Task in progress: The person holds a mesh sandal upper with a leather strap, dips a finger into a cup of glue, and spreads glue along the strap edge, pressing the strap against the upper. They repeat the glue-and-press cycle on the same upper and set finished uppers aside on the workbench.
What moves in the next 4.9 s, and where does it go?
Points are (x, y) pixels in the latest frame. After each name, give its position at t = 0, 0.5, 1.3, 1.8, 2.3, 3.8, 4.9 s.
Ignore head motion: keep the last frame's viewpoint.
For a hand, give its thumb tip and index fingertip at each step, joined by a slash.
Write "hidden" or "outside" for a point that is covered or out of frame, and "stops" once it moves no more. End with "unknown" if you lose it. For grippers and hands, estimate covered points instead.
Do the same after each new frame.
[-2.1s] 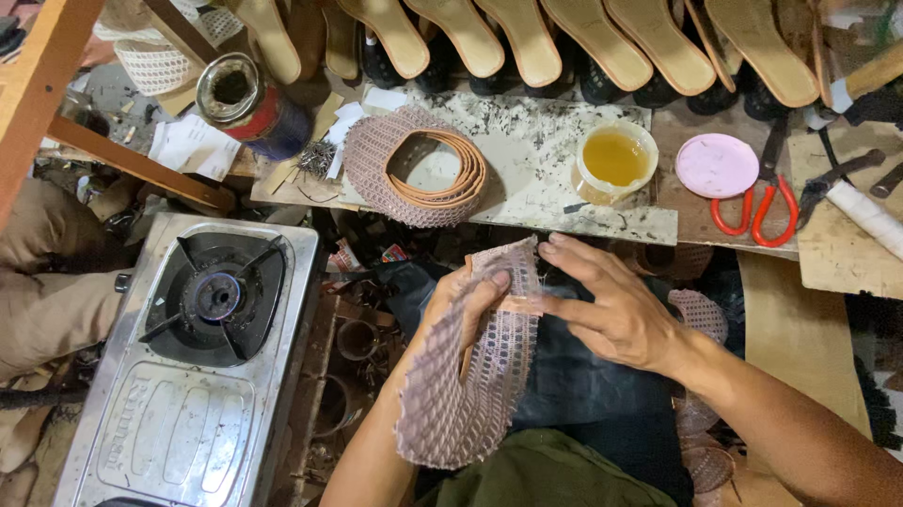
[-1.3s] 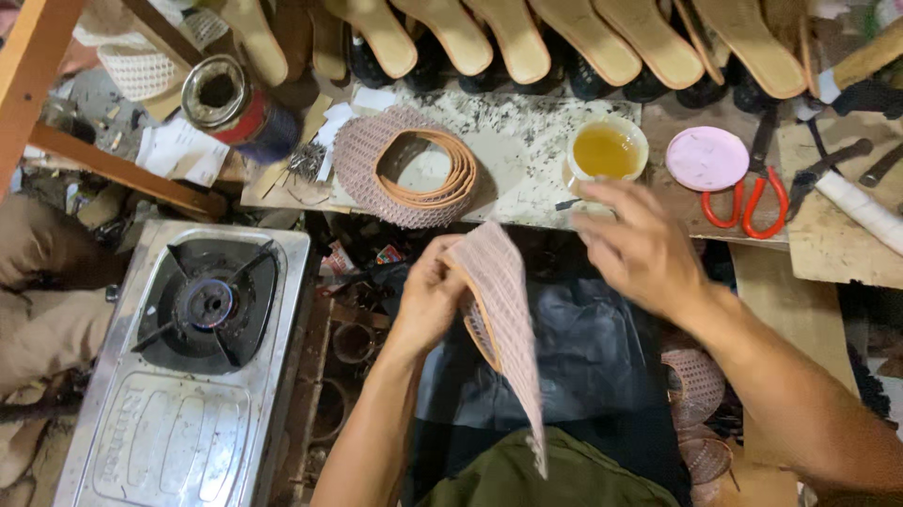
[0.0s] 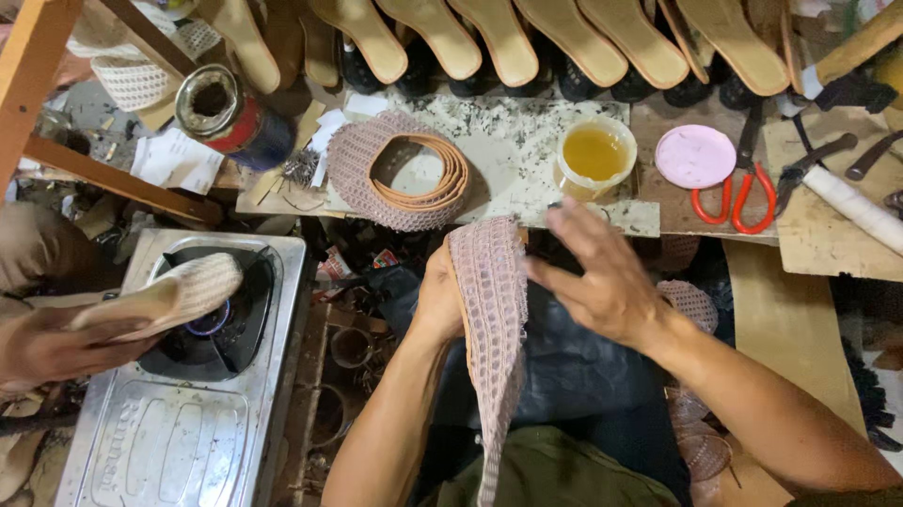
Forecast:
pink mesh sandal upper with leather trim: (491, 327) (464, 297) (484, 325) (467, 306) (455, 316) (465, 318) (476, 330)
left hand: (493, 248)/(503, 232) (447, 228)/(461, 215) (483, 237)/(504, 238) (464, 226)/(478, 210) (473, 257)/(490, 260) (481, 256)/(501, 250) (510, 297)/(533, 297)
right hand: (558, 278)/(523, 268) (577, 195)/(586, 156) (549, 274)/(520, 254) (547, 290)/(523, 274) (559, 210)/(569, 171) (535, 319)/(528, 266) (560, 310)/(531, 286)

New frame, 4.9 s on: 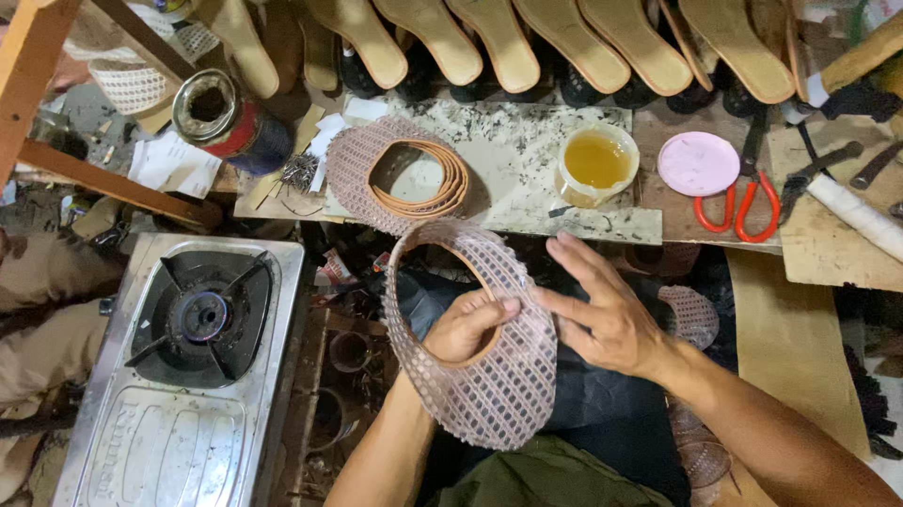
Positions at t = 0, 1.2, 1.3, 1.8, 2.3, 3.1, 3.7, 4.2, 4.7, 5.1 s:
pink mesh sandal upper with leather trim: (476, 338) (453, 339) (449, 342) (456, 351) (454, 367) (429, 347) (450, 352) (433, 342) (421, 340) (428, 348)
left hand: (510, 305)/(533, 305) (505, 321)/(526, 316) (499, 325)/(522, 318) (510, 343)/(534, 324) (509, 361)/(531, 341) (479, 319)/(497, 307) (504, 338)/(529, 311) (488, 308)/(508, 289) (473, 298)/(494, 279) (483, 315)/(509, 295)
right hand: (560, 318)/(531, 295) (577, 194)/(595, 144) (580, 205)/(595, 167) (569, 334)/(537, 320) (559, 330)/(530, 323) (592, 194)/(603, 169) (570, 320)/(536, 306) (571, 322)/(542, 307) (564, 345)/(541, 335) (565, 328)/(543, 313)

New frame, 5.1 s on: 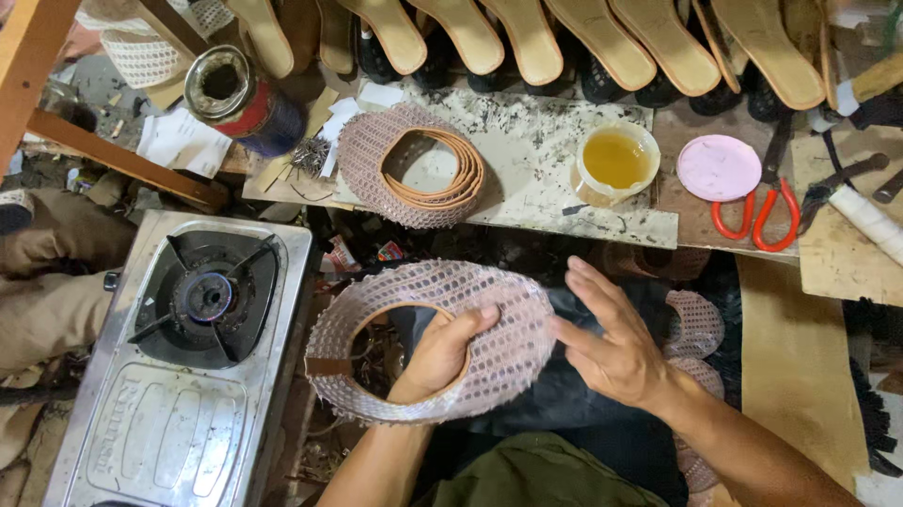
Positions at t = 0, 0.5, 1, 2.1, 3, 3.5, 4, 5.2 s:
pink mesh sandal upper with leather trim: (433, 341) (429, 354) (468, 327) outside outside hidden hidden hidden
pink mesh sandal upper with leather trim: (411, 165) (411, 165) (411, 165) (411, 165) (411, 165) (411, 165) (422, 176) (441, 361)
left hand: (490, 311)/(517, 291) (487, 309)/(500, 292) (449, 270)/(428, 243) (477, 290)/(478, 252) (465, 301)/(466, 268) (468, 264)/(460, 229) (428, 249)/(434, 248) (459, 307)/(461, 317)
right hand: (571, 328)/(552, 312) (586, 310)/(567, 283) (493, 452)/(561, 349) outside (610, 488)/(603, 476) (685, 440)/(704, 403) (687, 371)/(716, 330) (586, 214)/(609, 169)

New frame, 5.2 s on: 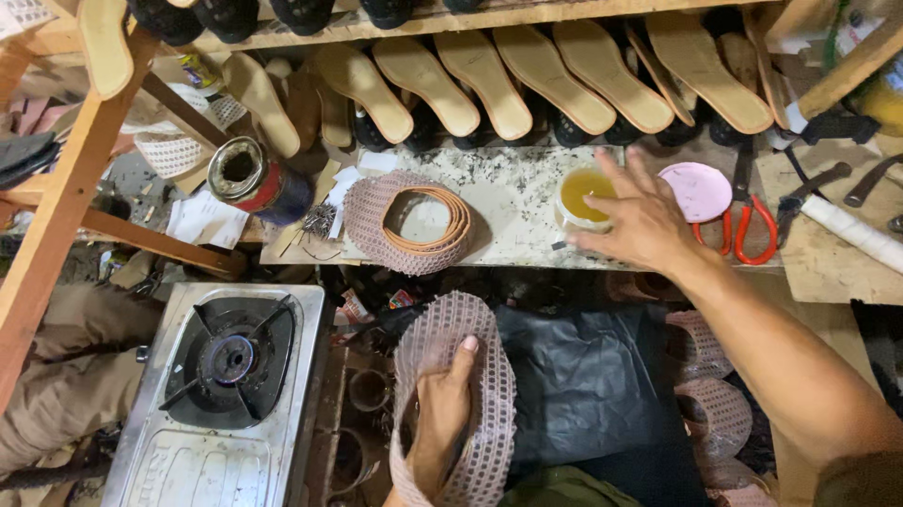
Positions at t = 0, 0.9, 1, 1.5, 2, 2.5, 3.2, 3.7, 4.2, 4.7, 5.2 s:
pink mesh sandal upper with leather trim: (454, 401) (481, 395) (474, 392) (470, 380) (477, 377) (485, 379) (474, 371) (476, 370) (471, 376) (479, 357) (472, 358)
left hand: (467, 347)/(471, 357) (508, 344)/(520, 318) (500, 341)/(509, 313) (473, 316)/(494, 302) (495, 331)/(509, 335) (508, 331)/(519, 319) (497, 337)/(501, 331) (501, 330)/(512, 320) (502, 333)/(513, 322) (495, 313)/(503, 307) (506, 329)/(500, 346)
right hand: (576, 246)/(591, 203) (556, 350)/(536, 318) (563, 355)/(540, 336) (548, 368)/(535, 311) (578, 241)/(587, 202) (557, 347)/(533, 323) (576, 239)/(584, 184) (556, 371)/(535, 338) (564, 358)/(534, 354) (540, 373)/(533, 317) (581, 237)/(592, 200)

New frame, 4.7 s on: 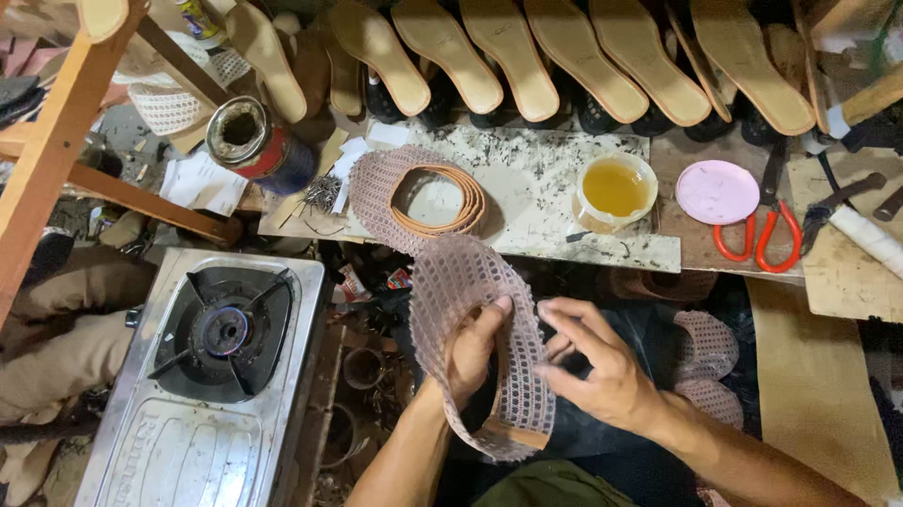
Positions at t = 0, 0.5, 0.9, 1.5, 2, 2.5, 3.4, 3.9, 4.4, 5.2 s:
pink mesh sandal upper with leather trim: (483, 348) (474, 350) (466, 325) (470, 314) (476, 316) (498, 334) (486, 337) (522, 362) (518, 351) (449, 366)
left hand: (501, 303)/(510, 297) (510, 319)/(502, 336) (497, 302)/(511, 304) (513, 301)/(531, 298) (519, 302)/(539, 298) (514, 325)/(515, 294) (507, 310)/(500, 266) (525, 328)/(540, 325) (511, 309)/(526, 300) (477, 310)/(484, 305)
right hand: (543, 368)/(541, 310) (596, 231)/(612, 193) (616, 236)/(629, 223) (556, 351)/(532, 323) (576, 338)/(550, 328) (553, 335)/(558, 268) (557, 365)/(528, 337) (575, 342)/(545, 314) (572, 356)/(552, 352) (596, 233)/(611, 203)

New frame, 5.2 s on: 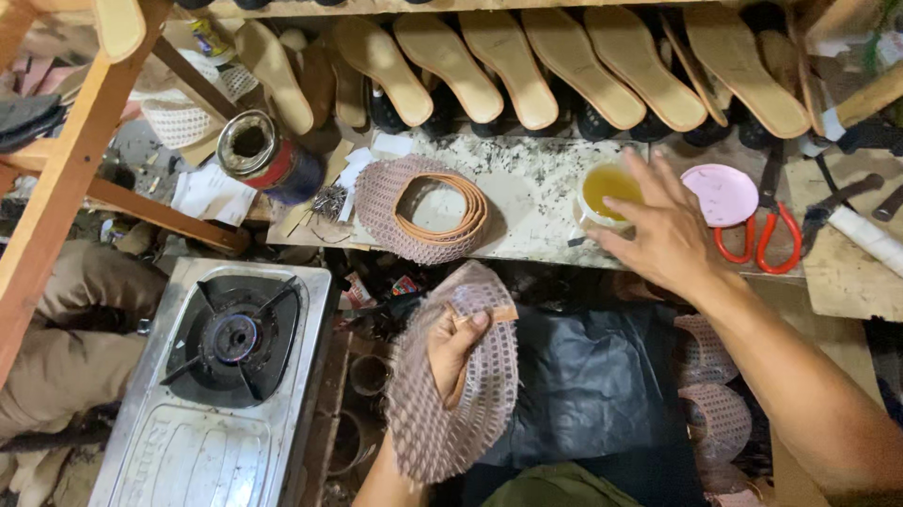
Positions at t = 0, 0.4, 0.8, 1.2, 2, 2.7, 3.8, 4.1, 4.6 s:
pink mesh sandal upper with leather trim: (454, 370) (497, 374) (514, 368) (462, 350) (500, 365) (486, 350) (486, 375) (501, 378) (482, 377)
left hand: (481, 315)/(488, 309) (506, 305)/(520, 293) (515, 308)/(524, 294) (455, 276)/(466, 264) (504, 282)/(521, 264) (466, 277)/(482, 262) (495, 293)/(520, 290) (511, 307)/(519, 291) (489, 296)/(508, 291)
right hand: (597, 237)/(611, 207) (564, 340)/(541, 317) (574, 324)/(541, 311) (594, 242)/(597, 205) (560, 313)/(531, 288) (566, 336)/(541, 324) (576, 327)/(564, 296) (574, 314)/(544, 291) (575, 339)/(544, 326)

